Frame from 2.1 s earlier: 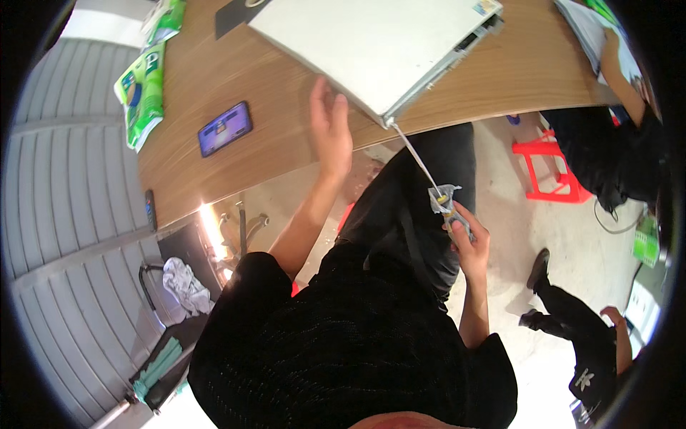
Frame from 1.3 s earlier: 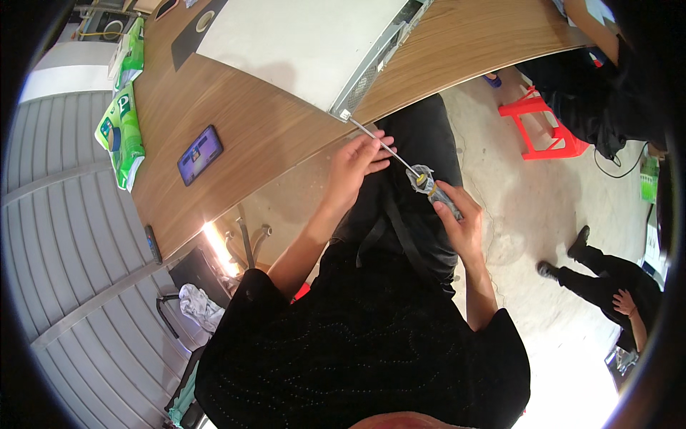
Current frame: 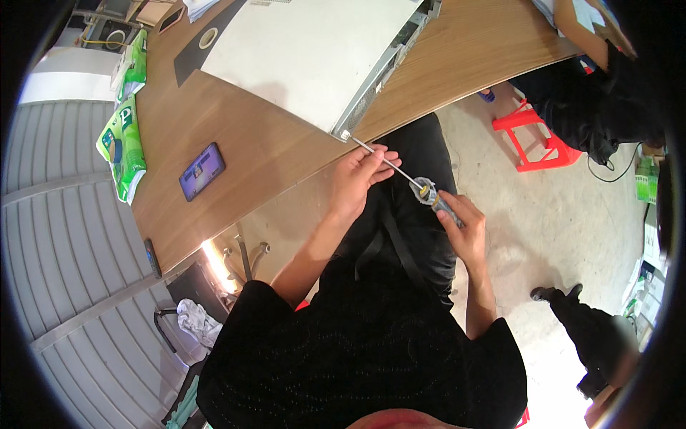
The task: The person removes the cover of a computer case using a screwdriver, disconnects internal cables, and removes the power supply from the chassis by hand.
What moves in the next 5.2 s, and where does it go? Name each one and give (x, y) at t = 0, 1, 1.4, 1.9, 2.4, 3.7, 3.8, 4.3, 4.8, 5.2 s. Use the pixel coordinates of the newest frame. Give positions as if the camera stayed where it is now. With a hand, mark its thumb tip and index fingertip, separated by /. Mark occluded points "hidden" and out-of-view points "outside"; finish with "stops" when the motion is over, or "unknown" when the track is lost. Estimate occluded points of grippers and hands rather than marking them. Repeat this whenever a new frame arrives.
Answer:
long screwdriver with clear and yellow handle: (419, 187) (419, 186) (420, 183) (416, 184) (421, 177) (423, 183) (423, 183) (427, 181) (425, 179) (423, 172)
left hand: (377, 151)/(384, 148) (376, 151)/(385, 148) (377, 148)/(386, 146) (374, 150)/(381, 151) (383, 149)/(394, 149) (394, 160)/(408, 166) (393, 159)/(407, 165) (395, 155)/(410, 160) (387, 153)/(400, 157) (384, 147)/(394, 150)
right hand: (441, 213)/(444, 194) (441, 210)/(443, 192) (444, 203)/(441, 190) (444, 191)/(432, 194) (451, 185)/(441, 186) (444, 201)/(448, 192) (444, 202)/(449, 191) (476, 199)/(458, 202) (485, 196)/(470, 186) (473, 210)/(476, 189)

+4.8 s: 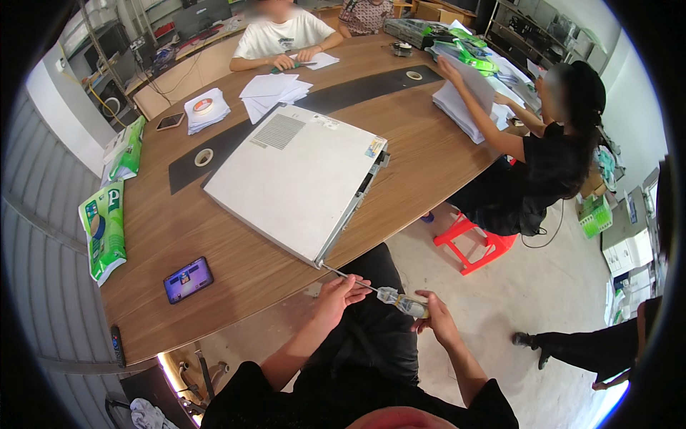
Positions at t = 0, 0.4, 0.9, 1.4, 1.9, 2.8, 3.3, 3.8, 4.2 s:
left hand: (350, 276)/(361, 279) (348, 271)/(355, 273) (346, 273)/(354, 273) (343, 272)/(352, 270) (341, 272)/(350, 269) (338, 270)/(349, 267) (347, 275)/(355, 274) (347, 276)/(357, 274) (355, 277)/(365, 275)
right hand: (432, 295)/(419, 292) (424, 307)/(424, 292) (419, 311)/(422, 296) (420, 308)/(422, 295) (420, 308)/(418, 300) (425, 306)/(417, 301) (420, 307)/(418, 299) (419, 308)/(416, 303) (417, 312)/(428, 291)

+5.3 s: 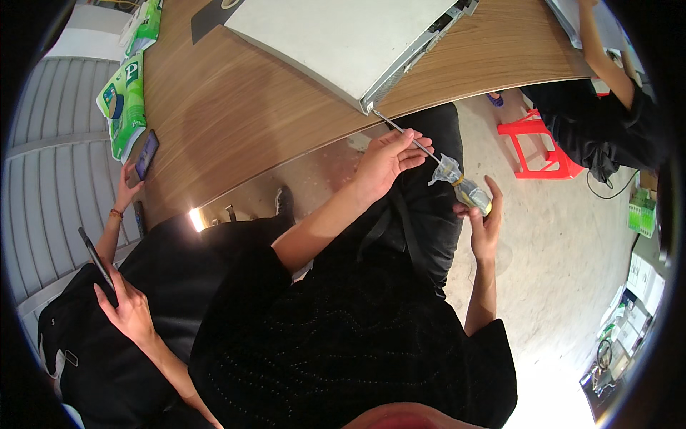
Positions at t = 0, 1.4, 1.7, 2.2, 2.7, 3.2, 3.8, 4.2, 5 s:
long screwdriver with clear and yellow handle: (442, 164) (443, 164) (448, 162) (444, 161) (442, 163) (435, 159) (445, 159) (459, 160) (435, 193)
left hand: (406, 132)/(419, 136) (404, 132)/(417, 130) (405, 130)/(418, 126) (397, 125)/(411, 124) (395, 144)/(396, 143) (374, 126)/(368, 122) (385, 123)/(383, 103) (394, 122)/(391, 104) (194, 112)/(192, 111)
right hand: (473, 203)/(482, 183) (472, 200)/(481, 186) (489, 198)/(482, 184) (475, 202)/(489, 184) (471, 201)/(478, 189) (463, 200)/(471, 190) (470, 198)/(475, 192) (493, 197)/(504, 180) (487, 172)/(474, 162)

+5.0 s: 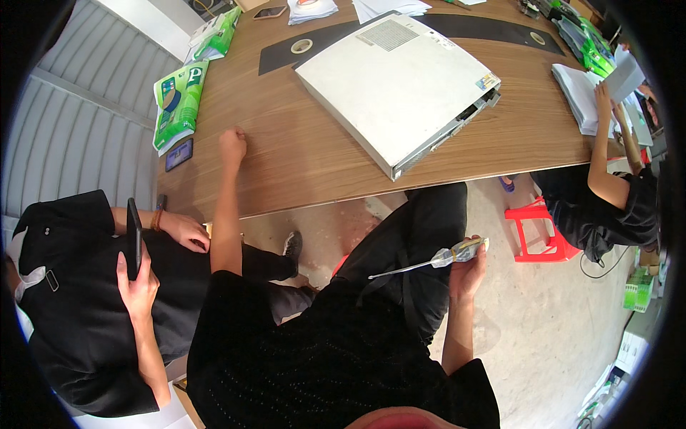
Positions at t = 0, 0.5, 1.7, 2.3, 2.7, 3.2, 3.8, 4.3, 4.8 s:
long screwdriver with clear and yellow handle: (437, 260) (470, 243) (489, 193) (481, 182) (477, 183) (491, 163) (482, 92) (455, 153) (445, 186)
white computer case cover: (396, 86) (396, 86) (382, 106) (385, 85) (384, 84) (382, 54) (372, 15) (355, 7) (358, 6)
metal computer chassis with components: (452, 131) (452, 131) (417, 154) (387, 133) (388, 132) (382, 91) stops
left hand: (244, 135)/(243, 133) (287, 62)/(284, 58) (328, 156)/(306, 136) (311, 110)/(309, 101) (308, 96)/(320, 97) (289, 56)/(304, 57) (291, 28)/(285, 7) (272, 12)/outside (271, 21)/(269, 2)
right hand: (486, 247)/(476, 237) (515, 215)/(503, 201) (475, 156)/(494, 127) (468, 150)/(467, 122) (466, 145)/(468, 118) (478, 111)/(478, 79) (476, 35)/(476, 8) (438, 138)/(443, 113) (419, 128)/(410, 120)

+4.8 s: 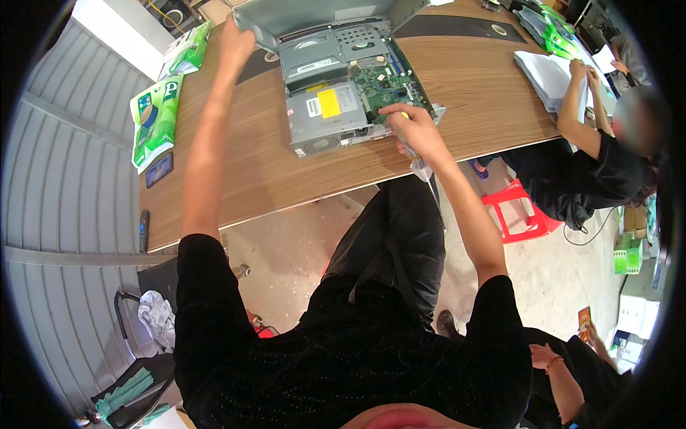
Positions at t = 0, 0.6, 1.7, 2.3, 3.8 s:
long screwdriver with clear and yellow handle: (422, 171) (471, 168) (455, 220) (484, 210) (480, 204)
white computer case cover: (327, 13) (324, 17) (335, 14) (327, 31) (211, 71)
metal computer chassis with components: (354, 86) (354, 86) (357, 108) (387, 121) (383, 118)
left hand: (246, 31)/(243, 13) (245, 33)/(240, 19) (251, 26)/(247, 10) outside (174, 80)/(160, 74)
right hand: (392, 120)/(382, 114) (433, 106)/(446, 94) (438, 152)/(450, 143) (477, 159)/(484, 151) (477, 158)/(482, 149)

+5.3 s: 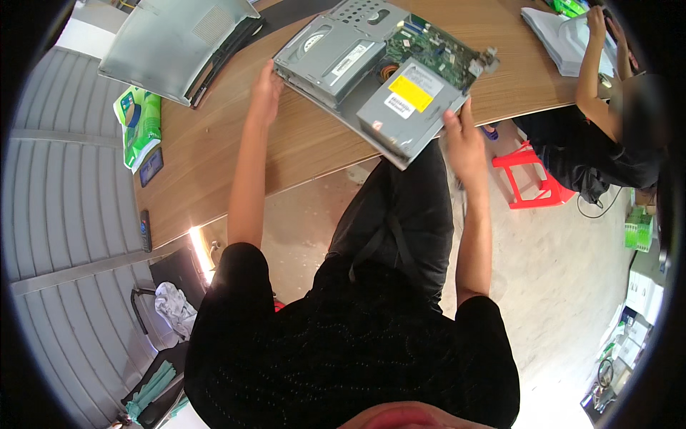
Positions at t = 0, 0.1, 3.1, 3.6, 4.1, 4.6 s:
long screwdriver with clear and yellow handle: (461, 184) (477, 166) (634, 191) (502, 179) (472, 184) (440, 209)
metal computer chassis with components: (381, 73) (383, 64) (454, 45) (418, 53) (394, 66) (377, 71)
left hand: (271, 57)/(285, 57) (274, 60)/(289, 59) (222, 183)/(218, 130) (336, 78)/(334, 65) (290, 68)/(284, 57) (221, 122)/(211, 115)
right hand: (448, 111)/(469, 97) (465, 90)/(479, 73) (642, 280)/(653, 246) (502, 124)/(509, 98) (466, 173)/(475, 141) (433, 201)/(431, 188)

